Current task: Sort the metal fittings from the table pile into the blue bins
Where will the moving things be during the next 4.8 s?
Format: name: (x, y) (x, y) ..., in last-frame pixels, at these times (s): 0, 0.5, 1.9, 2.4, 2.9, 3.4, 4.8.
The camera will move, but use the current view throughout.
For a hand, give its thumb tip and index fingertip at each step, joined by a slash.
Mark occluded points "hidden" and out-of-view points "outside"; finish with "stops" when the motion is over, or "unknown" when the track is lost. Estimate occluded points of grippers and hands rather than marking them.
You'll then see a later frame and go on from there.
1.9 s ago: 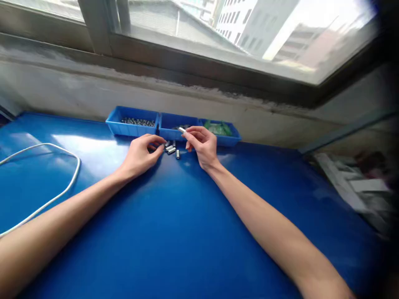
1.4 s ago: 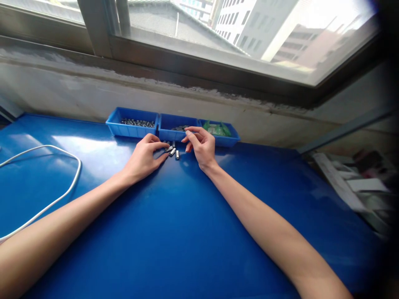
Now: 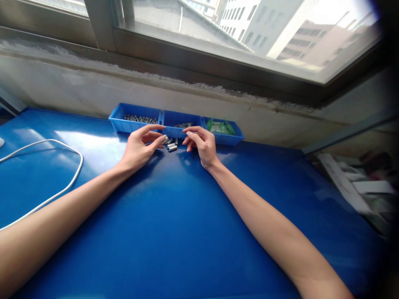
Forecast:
left hand: (171, 137)/(166, 129) (171, 140)/(165, 131) (173, 152)/(173, 150) (175, 154)/(173, 153) (171, 138)/(169, 136) (172, 141)/(165, 134) (175, 155)/(176, 152)
right hand: (187, 132)/(183, 132) (179, 141)/(177, 134) (192, 136)/(186, 121) (192, 136)/(185, 126) (190, 136)/(183, 130) (185, 139)/(179, 134) (194, 132)/(186, 122)

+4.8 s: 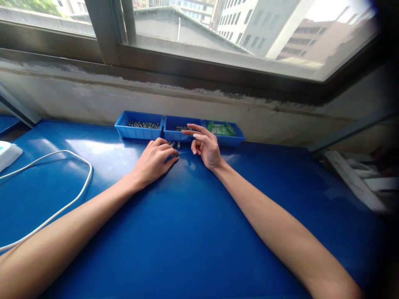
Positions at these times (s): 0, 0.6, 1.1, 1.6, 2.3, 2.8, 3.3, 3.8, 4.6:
small silver metal fitting: hidden (174, 149) (170, 145) (173, 147) (185, 125) hidden hidden hidden hidden
left hand: (178, 158)/(179, 155) (177, 150)/(177, 146) (174, 141)/(169, 141) (178, 150)/(171, 145) (174, 154)/(178, 149) (173, 153)/(176, 147) (175, 148)/(173, 136) (173, 142)/(166, 131) (178, 152)/(172, 138)
right hand: (195, 135)/(187, 126) (194, 135)/(186, 131) (191, 139)/(183, 137) (183, 150)/(174, 143) (196, 138)/(187, 124) (195, 138)/(186, 126) (184, 145)/(179, 142) (184, 144)/(179, 144) (186, 144)/(178, 140)

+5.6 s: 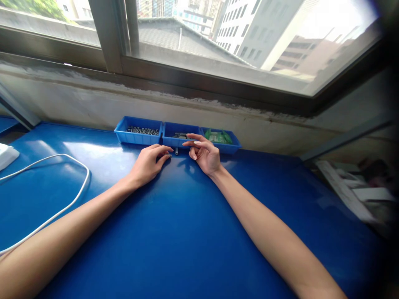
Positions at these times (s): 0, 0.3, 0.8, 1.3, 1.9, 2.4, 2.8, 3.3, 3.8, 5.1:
small silver metal fitting: (176, 151) (176, 151) hidden hidden hidden (166, 153) (164, 152) (169, 150) (169, 151) hidden
left hand: (171, 155)/(174, 152) (171, 148)/(168, 150) (171, 151)/(166, 149) (173, 153)/(170, 151) (175, 162)/(177, 161) (167, 148)/(169, 143) (167, 145)/(165, 148) (171, 153)/(165, 148) (173, 156)/(167, 149) (162, 158)/(150, 160)
right hand: (196, 143)/(187, 135) (189, 147)/(182, 142) (182, 156)/(175, 144) (185, 152)/(176, 146) (191, 146)/(188, 128) (189, 147)/(184, 135) (187, 149)/(180, 139) (181, 156)/(173, 141) (180, 157)/(170, 148) (183, 157)/(196, 159)

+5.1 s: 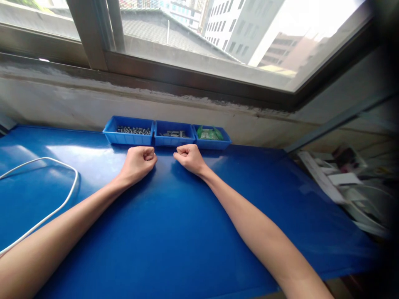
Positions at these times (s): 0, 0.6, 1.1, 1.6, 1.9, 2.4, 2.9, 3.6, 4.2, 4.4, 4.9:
left hand: (154, 157)/(142, 160) (153, 162)/(143, 161) (153, 163)/(143, 161) (154, 164)/(144, 163) (153, 164)/(144, 163) (154, 162)/(145, 163) (160, 153)/(154, 160) (163, 162)/(173, 148) (164, 160)/(172, 148) (163, 159)/(173, 149) (184, 157)/(189, 154)
right hand: (176, 155)/(188, 157) (170, 163)/(176, 169) (167, 161)/(172, 168) (167, 161)/(173, 168) (167, 160)/(174, 168) (180, 143)/(180, 136) (181, 146)/(177, 140) (179, 147)/(176, 148) (183, 140)/(189, 123) (193, 133)/(192, 120) (189, 130)/(189, 128)

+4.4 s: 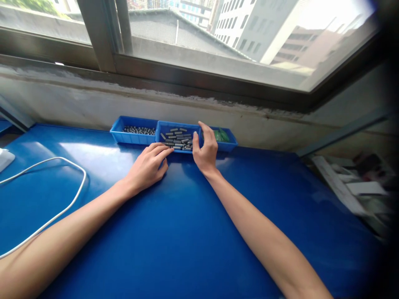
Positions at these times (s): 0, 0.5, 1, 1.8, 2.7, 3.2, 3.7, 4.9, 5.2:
left hand: (167, 159)/(177, 149) (188, 158)/(192, 155) (186, 159)/(192, 158) (184, 159)/(190, 159) (187, 159)/(188, 145) (183, 154)/(185, 148) (161, 155)/(158, 150) (167, 155)/(169, 154) (169, 158)/(170, 148)
right hand: (197, 134)/(197, 120) (193, 131)/(194, 129) (191, 139)/(196, 136) (191, 147)/(197, 145) (195, 145)/(201, 143) (190, 122)/(191, 121) (199, 127)/(196, 130) (187, 158)/(183, 151) (188, 159)/(185, 154)

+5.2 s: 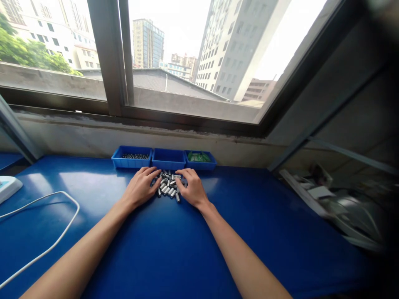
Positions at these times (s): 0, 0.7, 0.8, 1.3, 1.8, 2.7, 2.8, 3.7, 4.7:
blue plastic bin: (132, 157) (132, 157) (132, 157) (130, 161) (119, 147) (152, 161) (156, 162) (168, 159) (123, 160)
left hand: (161, 179)/(162, 171) (147, 168)/(151, 158) (138, 168)/(143, 158) (129, 170)/(133, 164) unknown
right hand: (177, 178)/(175, 174) (183, 174)/(179, 171) (183, 174)/(179, 171) (144, 172)/(139, 163) (129, 162)/(129, 166) (176, 171)/(172, 168) (175, 172)/(172, 169) (173, 178)/(171, 170) (141, 170)/(140, 168)

